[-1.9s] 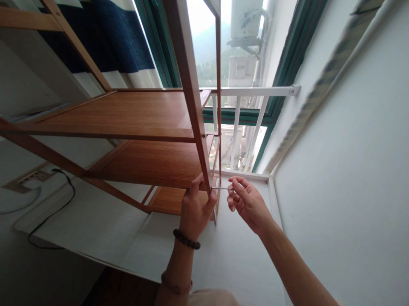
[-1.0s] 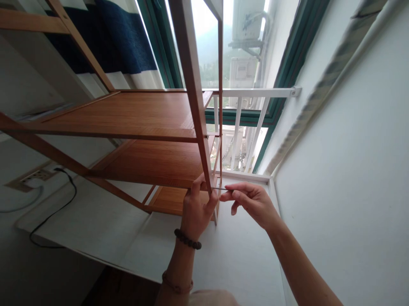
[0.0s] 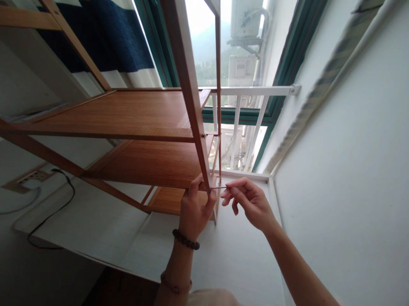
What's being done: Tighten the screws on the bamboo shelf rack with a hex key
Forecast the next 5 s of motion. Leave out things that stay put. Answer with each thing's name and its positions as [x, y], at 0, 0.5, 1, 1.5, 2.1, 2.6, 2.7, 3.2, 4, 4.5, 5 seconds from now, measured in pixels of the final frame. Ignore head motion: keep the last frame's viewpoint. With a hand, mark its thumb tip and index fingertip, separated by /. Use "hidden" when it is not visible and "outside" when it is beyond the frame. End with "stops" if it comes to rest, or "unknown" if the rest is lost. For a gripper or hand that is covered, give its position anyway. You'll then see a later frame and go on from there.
right hand: [235, 190]/[229, 188] [229, 189]/[230, 202] [233, 186]/[230, 186] [234, 182]/[229, 194] [234, 187]/[233, 199] [234, 201]/[230, 190] [233, 195]/[230, 192] [233, 188]/[235, 193] [235, 186]/[230, 193] [235, 191]/[232, 189] [233, 205]/[227, 188]

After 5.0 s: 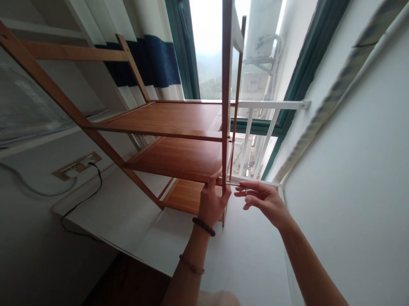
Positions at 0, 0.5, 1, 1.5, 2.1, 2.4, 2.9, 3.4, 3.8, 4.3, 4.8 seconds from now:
right hand: [245, 196]/[240, 182] [248, 182]/[245, 179] [244, 186]/[241, 190] [246, 185]/[240, 185] [244, 187]/[239, 192] [243, 183]/[241, 203] [248, 179]/[237, 189] [246, 182]/[244, 201] [247, 196]/[242, 183] [246, 177]/[239, 184] [245, 180]/[239, 181]

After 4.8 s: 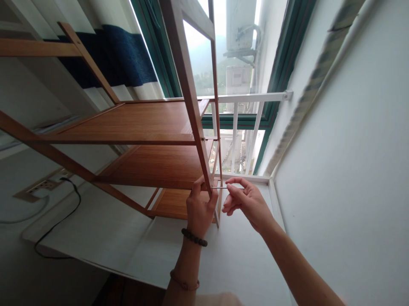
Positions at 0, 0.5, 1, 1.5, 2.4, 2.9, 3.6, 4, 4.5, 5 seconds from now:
small metal hex key: [221, 188] [221, 190] [221, 189] [222, 188] [221, 188] [221, 188] [220, 190] [241, 198] [223, 188] [239, 161]
left hand: [214, 189]/[208, 177] [214, 190]/[207, 177] [214, 190]/[207, 177] [215, 190]/[207, 178] [214, 190]/[208, 177] [214, 190]/[208, 178] [214, 190]/[208, 178] [211, 200]/[204, 184] [184, 193]/[187, 181] unknown
right hand: [231, 185]/[225, 185] [232, 187]/[224, 190] [232, 193]/[228, 184] [231, 190]/[227, 190] [233, 190]/[228, 187] [232, 192]/[227, 189] [232, 185]/[224, 195] [243, 182]/[238, 195] [234, 189]/[227, 191] [249, 160]/[242, 163]

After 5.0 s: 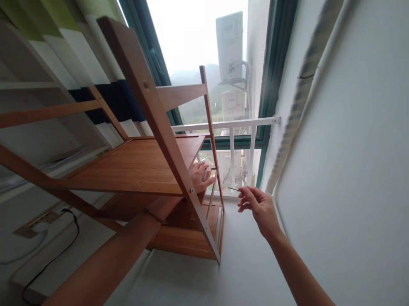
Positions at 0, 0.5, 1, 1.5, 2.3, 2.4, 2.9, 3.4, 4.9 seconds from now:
small metal hex key: [235, 190] [237, 167] [224, 165] stops
right hand: [245, 189]/[239, 191] [242, 169]/[238, 169] [231, 164]/[227, 166] [229, 164]/[225, 166] [227, 160]/[225, 166] [227, 160]/[225, 166] [227, 160]/[229, 173] [230, 161]/[227, 166] [226, 162]/[229, 172]

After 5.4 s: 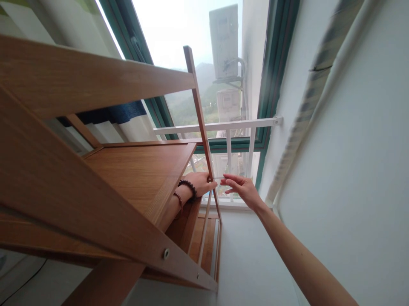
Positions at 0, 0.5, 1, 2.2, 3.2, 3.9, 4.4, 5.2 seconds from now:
right hand: [228, 180]/[223, 176] [225, 171]/[223, 178] [228, 179]/[225, 175] [227, 174]/[223, 178] [226, 177]/[226, 188] [227, 174]/[223, 179] stops

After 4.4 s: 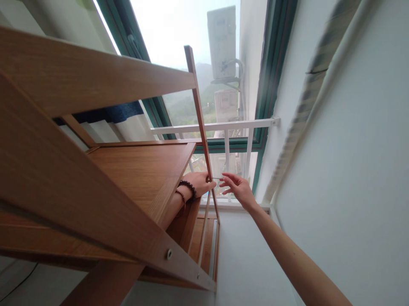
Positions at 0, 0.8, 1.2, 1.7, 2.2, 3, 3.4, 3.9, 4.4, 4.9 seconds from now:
right hand: [225, 177]/[222, 175] [226, 175]/[222, 177] [225, 170]/[222, 178] [226, 178]/[223, 174] [224, 175]/[225, 189] [225, 172]/[223, 178] [226, 178]/[225, 185] [227, 178]/[223, 176] [225, 169]/[222, 177] [226, 171]/[223, 179]

